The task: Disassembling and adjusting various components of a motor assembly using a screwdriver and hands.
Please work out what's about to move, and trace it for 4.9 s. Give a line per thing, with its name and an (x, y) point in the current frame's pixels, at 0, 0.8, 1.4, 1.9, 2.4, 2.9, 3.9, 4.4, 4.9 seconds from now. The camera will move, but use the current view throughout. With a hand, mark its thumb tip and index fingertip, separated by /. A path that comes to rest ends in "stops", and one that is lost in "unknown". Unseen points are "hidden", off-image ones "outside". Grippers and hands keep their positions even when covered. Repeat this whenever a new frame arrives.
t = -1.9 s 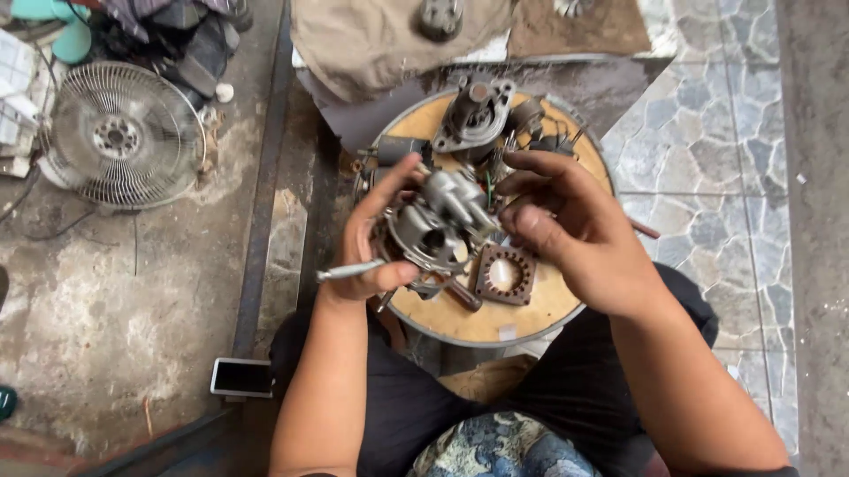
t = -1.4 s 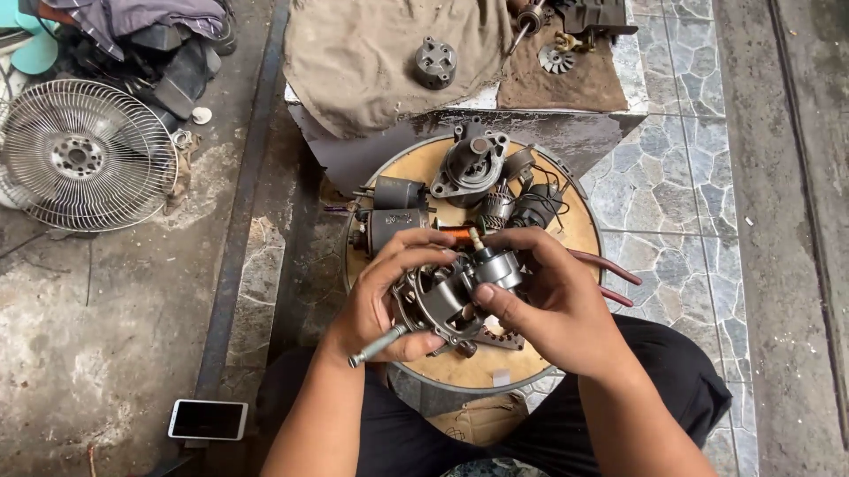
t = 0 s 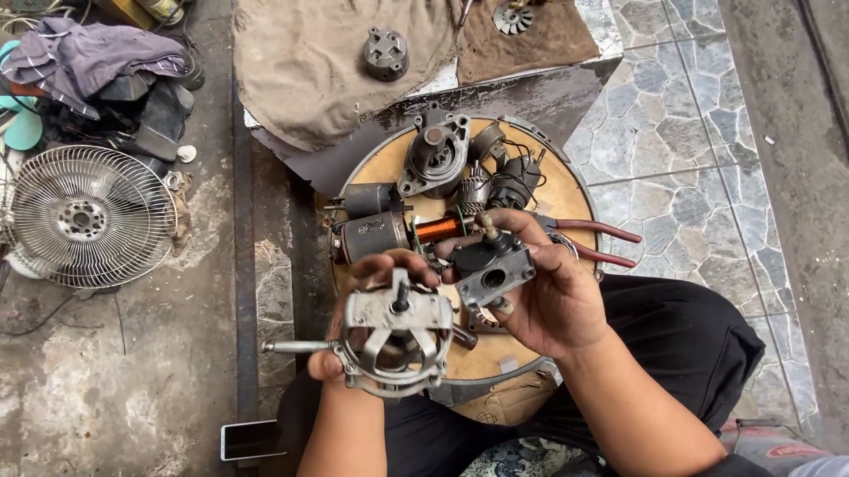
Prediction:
silver motor housing frame with side rod: (393, 338) (429, 278) (435, 284) (438, 286) (434, 286) (430, 301) stops
small metal gearbox with plastic shaft: (492, 272) (561, 228) (543, 232) (526, 244) (521, 241) (437, 243) (423, 221) (432, 236) (442, 244)
left hand: (336, 364)/(388, 263) (447, 306)/(438, 245) (452, 312)/(446, 257) (458, 324)/(436, 241) (464, 350)/(423, 241) (444, 278)/(421, 211) (435, 253)/(407, 203) (444, 263)/(416, 209) (445, 266)/(421, 217)
right hand: (532, 250)/(494, 213) (593, 254)/(568, 177) (558, 268)/(536, 177) (543, 277)/(523, 196) (536, 274)/(528, 197) (460, 270)/(445, 192) (494, 256)/(494, 254) stops

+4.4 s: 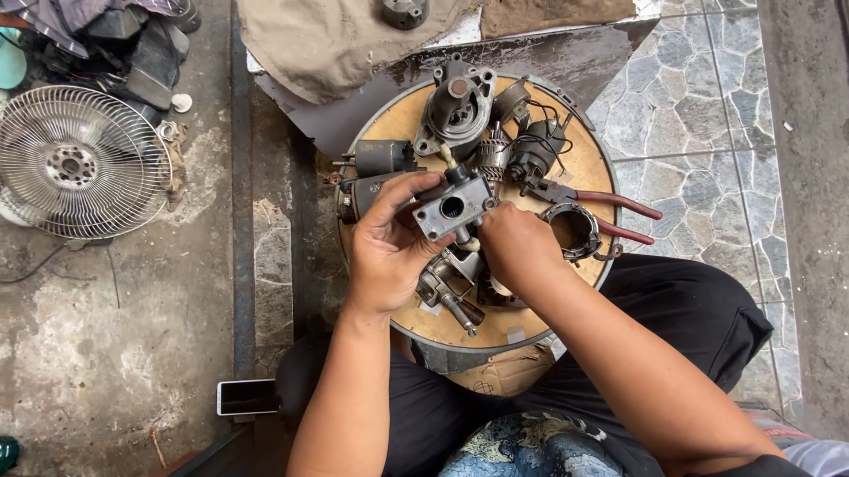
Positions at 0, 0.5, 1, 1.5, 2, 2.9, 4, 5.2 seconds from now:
flat dark metal blade tool: hidden hidden hidden hidden hidden (507, 234) (507, 246) (552, 220)
right hand: (500, 235)/(503, 236) (502, 238)/(508, 235) (496, 232)/(504, 232) (511, 230)/(517, 232) (509, 230)/(514, 227) (542, 245)/(533, 229) (527, 268)/(517, 250) (539, 243)/(535, 231)

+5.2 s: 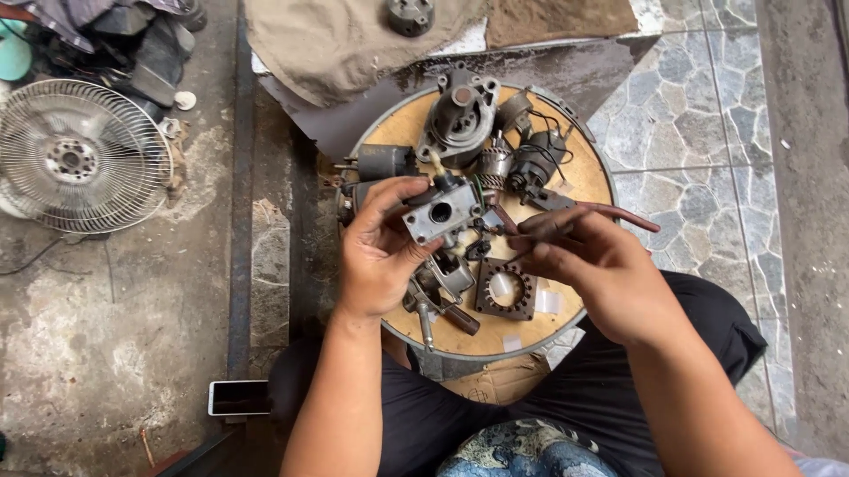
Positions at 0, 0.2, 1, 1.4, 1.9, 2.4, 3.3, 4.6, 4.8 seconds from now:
small metal gearbox with plastic shaft: (440, 212) (441, 214) (462, 236) (460, 236) (461, 239) (454, 232) (466, 234) (458, 235) (458, 240)
flat dark metal blade tool: (552, 228) (573, 241) (528, 327) (522, 328) (520, 328) (555, 301) (568, 240) (567, 264) (570, 271)
left hand: (452, 235)/(426, 183) (443, 241)/(418, 188) (446, 254)/(438, 215) (439, 258)/(438, 215) (440, 257)/(439, 217) (455, 250)/(432, 209) (460, 259)/(437, 225) (452, 263)/(431, 204) (458, 275)/(428, 221)
right hand: (539, 251)/(536, 239) (554, 267)/(548, 256) (511, 320)/(508, 285) (499, 312)/(504, 290) (503, 313)/(504, 289) (516, 289)/(538, 268) (516, 256)/(545, 225) (510, 273)/(526, 240) (508, 279)/(524, 249)

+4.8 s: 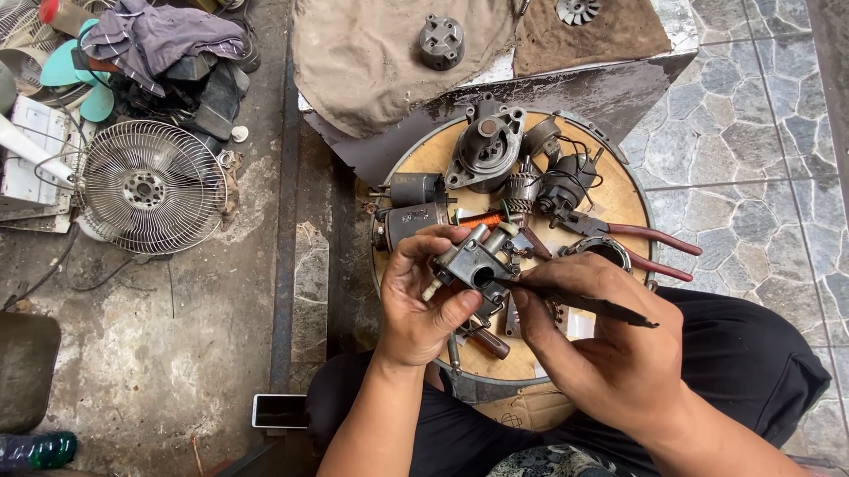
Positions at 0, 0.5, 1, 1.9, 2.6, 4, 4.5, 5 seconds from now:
flat dark metal blade tool: (581, 301) (549, 320) (582, 295) (544, 292) (560, 274) (561, 277) (572, 300) (594, 316)
left hand: (475, 300)/(446, 249) (477, 300)/(446, 251) (460, 292)/(435, 232) (480, 298)/(447, 252) (480, 293)/(456, 237) (428, 303)/(455, 236) (396, 280)/(423, 224) (447, 292)/(433, 233)
right hand: (521, 306)/(534, 278) (502, 305)/(508, 278) (521, 302)/(536, 270) (506, 292)/(508, 267) (512, 279)/(520, 256) (513, 285)/(515, 260) (532, 314)/(540, 284) (530, 311)/(546, 287)

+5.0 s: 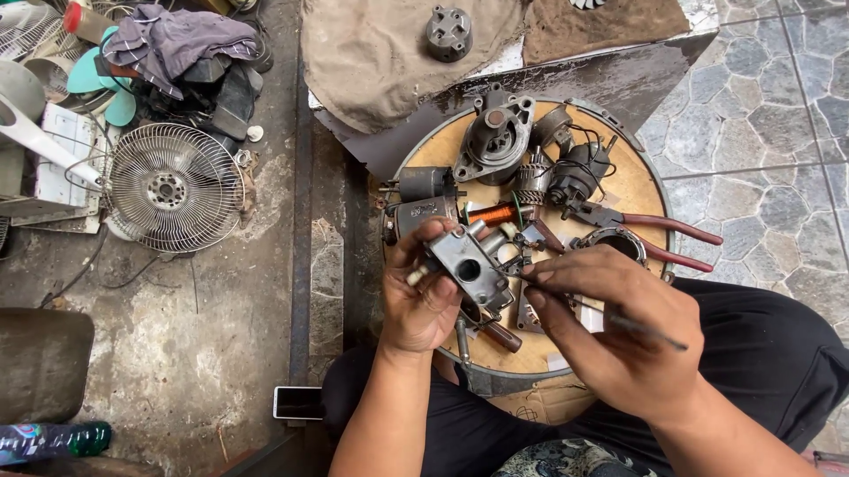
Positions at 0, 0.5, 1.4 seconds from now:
small metal gearbox with plastic shaft: (468, 269) (486, 260) (485, 256)
flat dark metal blade tool: (600, 310) (573, 296) (578, 268)
left hand: (451, 287)/(436, 227) (481, 288)/(457, 249) (479, 285)/(455, 245)
right hand: (534, 304)/(549, 280) (525, 288)/(540, 266) (528, 280)/(528, 255)

